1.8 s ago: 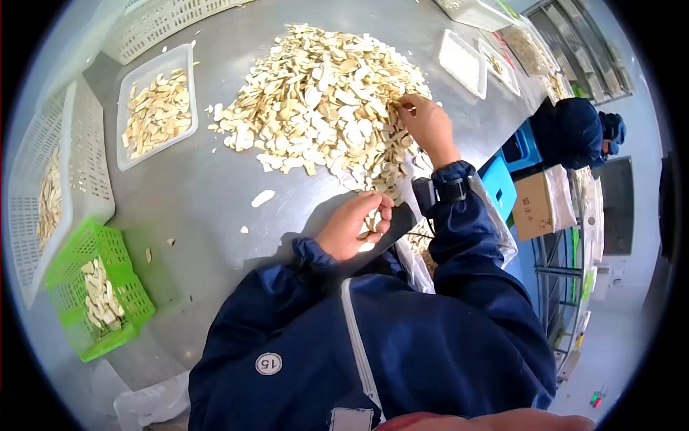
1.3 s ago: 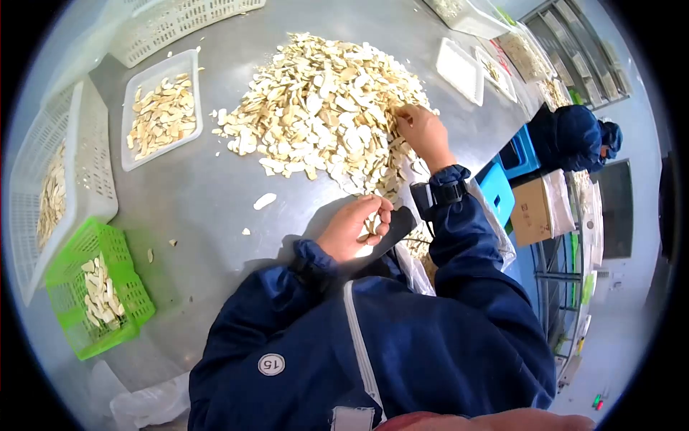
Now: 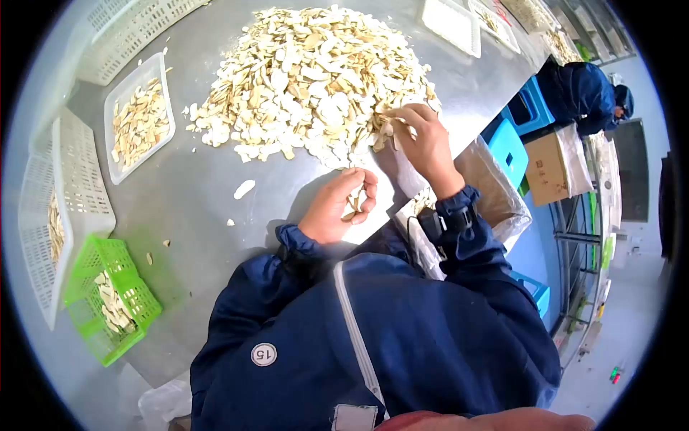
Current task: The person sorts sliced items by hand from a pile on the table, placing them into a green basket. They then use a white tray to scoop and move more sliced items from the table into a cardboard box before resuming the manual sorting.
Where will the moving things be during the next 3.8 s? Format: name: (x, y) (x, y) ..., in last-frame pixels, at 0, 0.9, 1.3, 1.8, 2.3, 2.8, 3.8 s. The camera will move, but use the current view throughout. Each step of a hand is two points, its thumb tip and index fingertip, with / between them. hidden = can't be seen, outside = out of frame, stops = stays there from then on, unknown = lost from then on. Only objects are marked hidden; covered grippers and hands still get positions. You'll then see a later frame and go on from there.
handful of pale root slices: (354, 199) (350, 195) (347, 187) (349, 190) (351, 198) (355, 207) (364, 215)
left hand: (362, 175)/(372, 185) (343, 158)/(366, 172) (335, 159)/(363, 167) (335, 157)/(362, 160) (356, 176)/(364, 174) (365, 186)/(376, 187) (374, 195)/(383, 205)
right hand: (397, 123)/(390, 113) (393, 141)/(377, 130) (357, 116)/(351, 105) (371, 132)/(366, 120) (340, 115)/(339, 108) (348, 138)/(341, 131) (389, 147)/(384, 142)

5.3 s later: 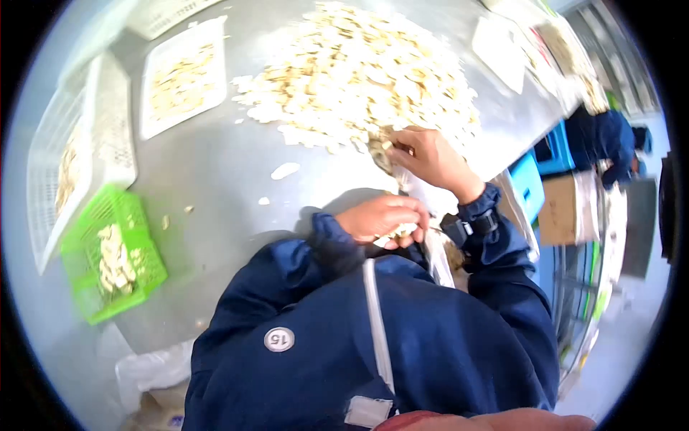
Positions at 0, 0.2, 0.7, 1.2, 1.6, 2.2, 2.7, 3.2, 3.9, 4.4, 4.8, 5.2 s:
handful of pale root slices: (397, 233) (396, 235) (400, 232) (398, 215) (399, 215) (398, 215) (400, 215) (397, 208) (403, 228) (401, 214) (398, 208) (394, 205)
pale root slice: (386, 144) (302, 109) hidden hidden hidden hidden hidden hidden hidden hidden hidden hidden
left hand: (420, 216)/(425, 227) (419, 221)/(423, 235) (416, 219)/(421, 230) (410, 195)/(416, 204) (412, 194)/(418, 203) (409, 195)/(418, 203) (411, 195)/(418, 204) (402, 173)/(418, 191) (421, 209)/(423, 228) (412, 184)/(423, 208) (408, 185)/(420, 193) (400, 173)/(419, 185)
right hand: (393, 152)/(393, 145) (315, 123)/(319, 123) (410, 189)/(403, 176) (455, 159)/(457, 146) (469, 137)/(469, 128) (482, 178)/(484, 169) (462, 157)/(463, 153) (455, 185)/(452, 177) (464, 184)/(465, 170) (433, 173)/(434, 164) (438, 141)/(443, 136) (451, 161)/(442, 153)

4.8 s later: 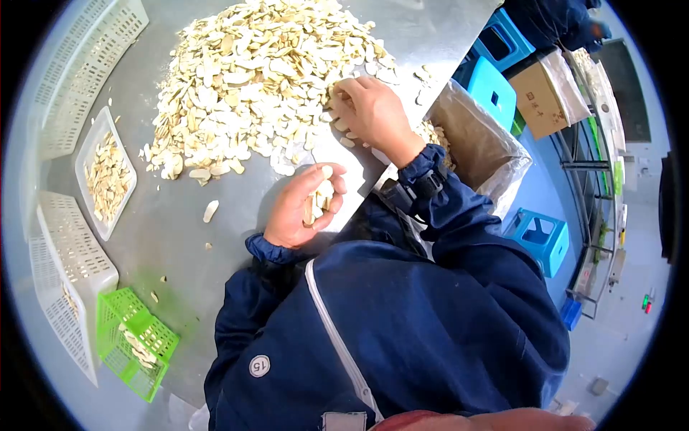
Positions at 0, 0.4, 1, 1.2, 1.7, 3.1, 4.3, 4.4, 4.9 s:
left hand: (318, 171)/(338, 170) (305, 161)/(334, 162) (312, 169)/(330, 175) stops
right hand: (337, 102)/(343, 92) (355, 120)/(346, 114) (353, 128)/(348, 110) (379, 132)/(367, 117) (373, 137)/(370, 121) (365, 114)/(358, 99) (362, 107)/(361, 101) (372, 108)/(371, 104) (354, 113)/(356, 104)

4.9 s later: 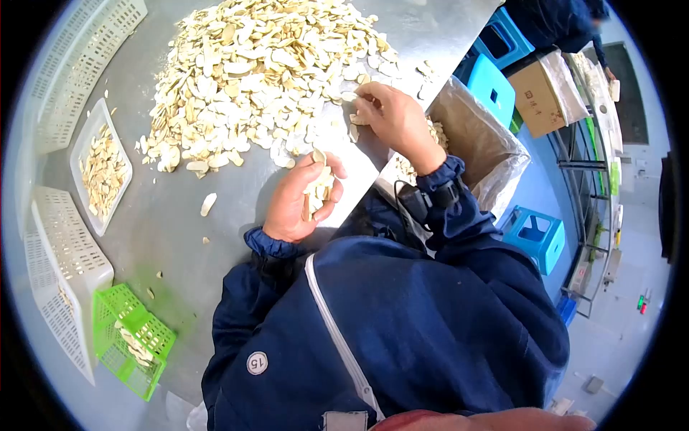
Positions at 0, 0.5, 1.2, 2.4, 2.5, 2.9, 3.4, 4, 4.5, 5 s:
left hand: (313, 160)/(335, 162) (308, 157)/(334, 161) (305, 161)/(333, 156) (303, 159)/(328, 154) (304, 159)/(329, 154) (304, 159)/(329, 155) (302, 155)/(328, 150) (303, 156)/(328, 156) (304, 157)/(330, 157) (307, 157)/(334, 157)
right hand: (356, 105)/(359, 97) (347, 134)/(336, 127) (390, 87)/(389, 80) (383, 46)/(378, 38) (384, 60)/(379, 51) (367, 65)/(372, 58) (355, 111)/(347, 99) (387, 50)/(385, 44) (387, 52)/(386, 47) (379, 62)/(377, 58)

